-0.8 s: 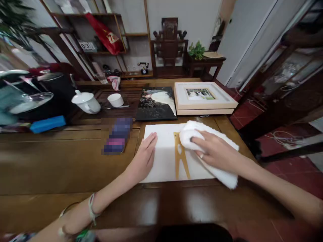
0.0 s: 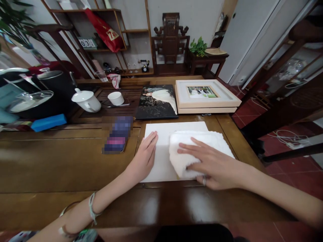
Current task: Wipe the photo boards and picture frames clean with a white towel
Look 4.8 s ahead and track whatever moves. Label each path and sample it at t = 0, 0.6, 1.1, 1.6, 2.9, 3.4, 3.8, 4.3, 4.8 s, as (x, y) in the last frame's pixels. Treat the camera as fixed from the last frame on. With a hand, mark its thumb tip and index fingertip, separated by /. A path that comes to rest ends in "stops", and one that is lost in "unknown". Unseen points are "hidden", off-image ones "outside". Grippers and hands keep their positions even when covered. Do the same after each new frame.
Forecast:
white towel: (198, 152) (186, 134) (184, 173) (182, 138) (216, 132) (171, 122) (187, 131) (211, 144) (207, 135)
right hand: (198, 175)/(186, 172) (179, 148)/(171, 145) (182, 205)/(175, 200) (174, 158)/(167, 155) (205, 122)/(203, 125) (159, 115)/(158, 116) unknown

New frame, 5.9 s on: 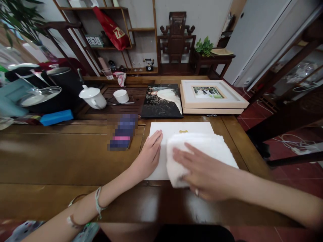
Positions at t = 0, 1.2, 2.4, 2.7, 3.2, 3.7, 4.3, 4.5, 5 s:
white towel: (198, 157) (192, 137) (240, 183) (216, 139) (197, 135) (185, 176) (214, 170) (215, 162) (183, 152)
left hand: (160, 147)/(167, 134) (160, 146)/(166, 134) (160, 147)/(167, 134) (160, 147)/(166, 135) (154, 139)/(159, 130) (156, 143)/(161, 133) (158, 147)/(164, 136) stops
right hand: (191, 185)/(182, 179) (181, 130)/(183, 133) (234, 182)/(234, 184) (206, 136)/(207, 138) (184, 141)/(178, 139) (183, 204)/(174, 194) (213, 187)/(196, 182) (209, 160)/(198, 159) (179, 172)/(166, 169)

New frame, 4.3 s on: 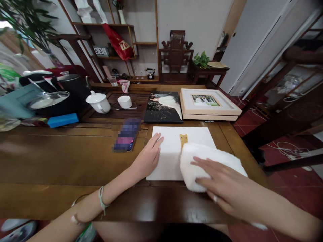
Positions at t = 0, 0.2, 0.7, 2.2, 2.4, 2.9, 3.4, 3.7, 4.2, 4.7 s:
white towel: (212, 168) (213, 161) (184, 152) (189, 135) (213, 142) (175, 164) (214, 154) (217, 150) (260, 183) (260, 183)
white photo board with couple close-up and gold stand: (184, 152) (184, 152) (184, 152) (184, 152) (184, 152) (184, 152) (184, 152) (186, 150) (170, 156) (167, 139)
left hand: (161, 148)/(166, 138) (161, 149)/(166, 139) (159, 148)/(165, 137) (160, 148)/(164, 137) (161, 148)/(165, 139) (151, 134)/(153, 130) (152, 135)/(152, 132) (164, 140)/(160, 134) (143, 130)/(140, 121) (137, 125)/(147, 103)
right hand: (211, 184)/(196, 181) (207, 160)/(198, 160) (180, 171)/(168, 169) (181, 131)/(181, 135) (203, 134)/(202, 137) (169, 191)/(160, 188) (211, 171)/(200, 170) (217, 168)/(210, 169) (221, 206)/(215, 170) (202, 175)/(183, 156)

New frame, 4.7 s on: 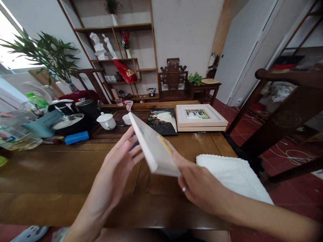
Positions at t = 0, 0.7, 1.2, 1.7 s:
white photo board with couple close-up and gold stand: (156, 148) (155, 171) hidden hidden
right hand: (184, 175)/(169, 161) (178, 152)/(173, 150) (169, 135)/(165, 127) (162, 136)/(158, 127)

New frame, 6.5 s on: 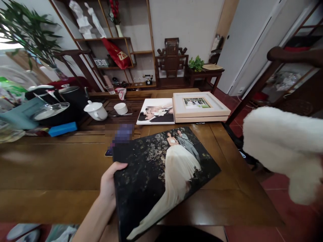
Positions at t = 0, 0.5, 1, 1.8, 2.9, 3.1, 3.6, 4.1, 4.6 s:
white towel: hidden (206, 156) (201, 142) (199, 148) (203, 142) (204, 142) (203, 145) (203, 137) (200, 168)

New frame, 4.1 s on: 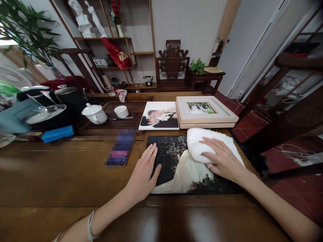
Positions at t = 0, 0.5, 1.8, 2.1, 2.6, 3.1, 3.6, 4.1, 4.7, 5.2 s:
white towel: (212, 147) (212, 183) (201, 142) (207, 179) (200, 144) (205, 159) (201, 187) (199, 164) (192, 156) (191, 157)
right hand: (211, 159)/(202, 155) (213, 198)/(208, 206) (199, 155)/(193, 154) (206, 196)/(203, 202) (203, 159)/(194, 158) (210, 175)/(201, 177) (199, 205)/(191, 207) (198, 181)/(190, 182) (185, 176)/(180, 173) (175, 176)/(170, 169)

